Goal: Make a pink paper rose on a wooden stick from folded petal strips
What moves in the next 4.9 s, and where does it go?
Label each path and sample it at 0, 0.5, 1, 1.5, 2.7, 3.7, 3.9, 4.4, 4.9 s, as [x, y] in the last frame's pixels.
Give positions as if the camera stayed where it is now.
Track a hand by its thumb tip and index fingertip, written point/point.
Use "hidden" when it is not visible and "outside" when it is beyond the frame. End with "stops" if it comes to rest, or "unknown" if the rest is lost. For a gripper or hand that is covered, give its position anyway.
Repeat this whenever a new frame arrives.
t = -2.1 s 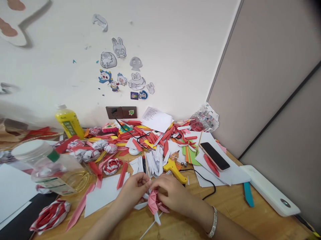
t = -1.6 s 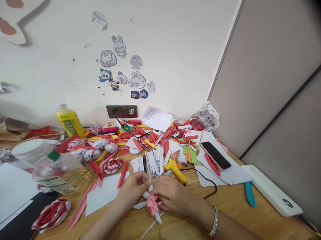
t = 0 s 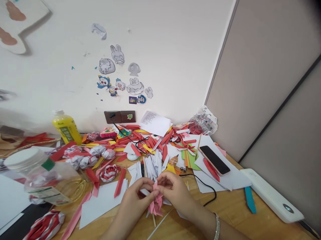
pink paper rose: [155, 202] [154, 200] [153, 196] [153, 210] [154, 204] [153, 209] [152, 209] [151, 208] [157, 191]
left hand: [158, 190]/[155, 190] [156, 187]/[156, 188] [154, 189]/[154, 188] [157, 191]/[152, 199] [153, 189]/[152, 191] [155, 191]/[149, 197] [155, 190]/[149, 196] [154, 192]/[149, 197] [153, 181]/[151, 183]
right hand: [157, 188]/[156, 183] [159, 188]/[156, 185] [159, 187]/[158, 187] [153, 199]/[156, 193] [154, 196]/[154, 194] [153, 199]/[148, 203] [153, 198]/[148, 206] [144, 221]/[148, 208] [157, 188]/[155, 191]

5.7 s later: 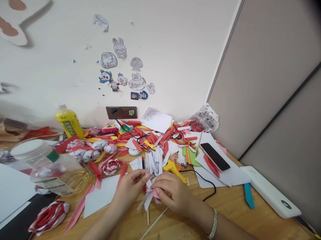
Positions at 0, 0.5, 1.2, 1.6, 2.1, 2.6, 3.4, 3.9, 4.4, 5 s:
pink paper rose: [155, 193] [158, 185] [158, 189] [158, 180] [157, 187] [155, 188] [160, 187] stops
left hand: [151, 174]/[151, 179] [148, 173]/[151, 174] [151, 174]/[151, 179] [151, 177]/[152, 178] [155, 175]/[151, 182] [153, 175]/[149, 181] [152, 177]/[154, 179] [158, 181]/[158, 178] [156, 184]/[157, 178] [153, 184]/[156, 186]
right hand: [158, 190]/[149, 192] [165, 184]/[153, 180] [161, 184]/[153, 181] [160, 178]/[156, 174] [159, 180]/[153, 180] [157, 184]/[150, 185] [165, 170]/[163, 168] [159, 180]/[160, 177] [160, 180]/[159, 180] [159, 183]/[159, 184]

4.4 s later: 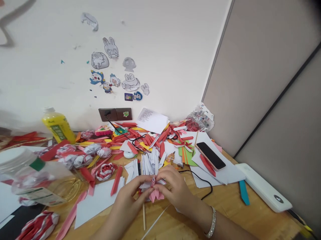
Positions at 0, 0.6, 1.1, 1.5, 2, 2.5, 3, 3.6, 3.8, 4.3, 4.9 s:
pink paper rose: [155, 192] [155, 193] [155, 193] [152, 208] [151, 204] [151, 207] [152, 207] [151, 213] [151, 213] [148, 213] [155, 188]
left hand: [152, 187]/[153, 181] [149, 187]/[151, 189] [148, 190]/[153, 193] [151, 190]/[148, 198] [150, 190]/[149, 198] [148, 197]/[145, 204] [150, 190]/[152, 189] [151, 185]/[146, 195] [152, 187]/[147, 196] [151, 186]/[145, 196] [150, 179]/[146, 184]
right hand: [155, 184]/[155, 184] [154, 187]/[154, 187] [157, 190]/[156, 192] [148, 195]/[156, 192] [153, 198]/[154, 192] [155, 197]/[154, 198] [153, 196]/[150, 200] [151, 206]/[149, 215] [149, 204]/[144, 206] [149, 208]/[147, 214] [152, 192]/[153, 189]

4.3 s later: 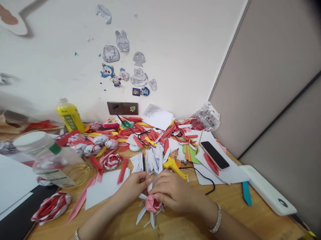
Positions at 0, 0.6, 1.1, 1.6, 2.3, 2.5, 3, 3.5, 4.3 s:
pink paper rose: [152, 203] [159, 180] [155, 189] [162, 176] [160, 181] [163, 179] [161, 178] [161, 182] [158, 180]
left hand: [156, 178]/[149, 187] [155, 171]/[151, 176] [155, 172]/[150, 179] [150, 168]/[153, 168] [154, 168]/[156, 173] [155, 172]/[154, 164] [155, 169]/[158, 168] [156, 169]/[157, 169] [152, 168]/[152, 163]
right hand: [154, 197]/[151, 203] [156, 184]/[158, 181] [151, 198]/[150, 190] [157, 177]/[156, 176] [154, 189]/[153, 178] [155, 183]/[156, 176] [156, 181]/[156, 177] [158, 179]/[160, 184] [158, 183]/[153, 176]

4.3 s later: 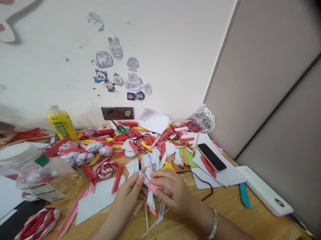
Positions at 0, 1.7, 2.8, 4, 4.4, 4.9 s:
pink paper rose: [154, 188] [149, 196] [144, 193] [146, 186] [147, 172] [137, 174]
left hand: [148, 175]/[149, 170] [151, 184]/[152, 181] [147, 184]/[143, 184] [143, 175]/[145, 172] [141, 173]/[132, 160] [146, 174]/[140, 165]
right hand: [154, 191]/[149, 184] [147, 210]/[143, 180] [150, 196]/[143, 180] [145, 200]/[146, 173] [156, 183]/[152, 171] [156, 181]/[156, 168]

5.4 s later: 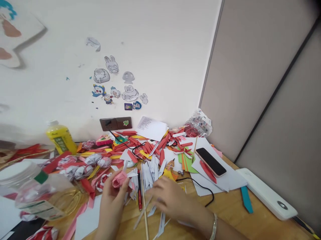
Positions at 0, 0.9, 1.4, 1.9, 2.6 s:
pink paper rose: [120, 179] [115, 179] [98, 176] [90, 185] [91, 186]
wooden stick: [145, 213] [143, 189] [145, 211] [140, 209] [128, 195]
left hand: [131, 178]/[124, 170] [123, 178]/[113, 167] [109, 174]/[101, 166] [103, 184]/[91, 174] [102, 183]/[100, 175]
right hand: [154, 202]/[149, 194] [154, 198]/[149, 198] [160, 215]/[155, 215] [147, 216]/[153, 219] [136, 214]/[139, 214]

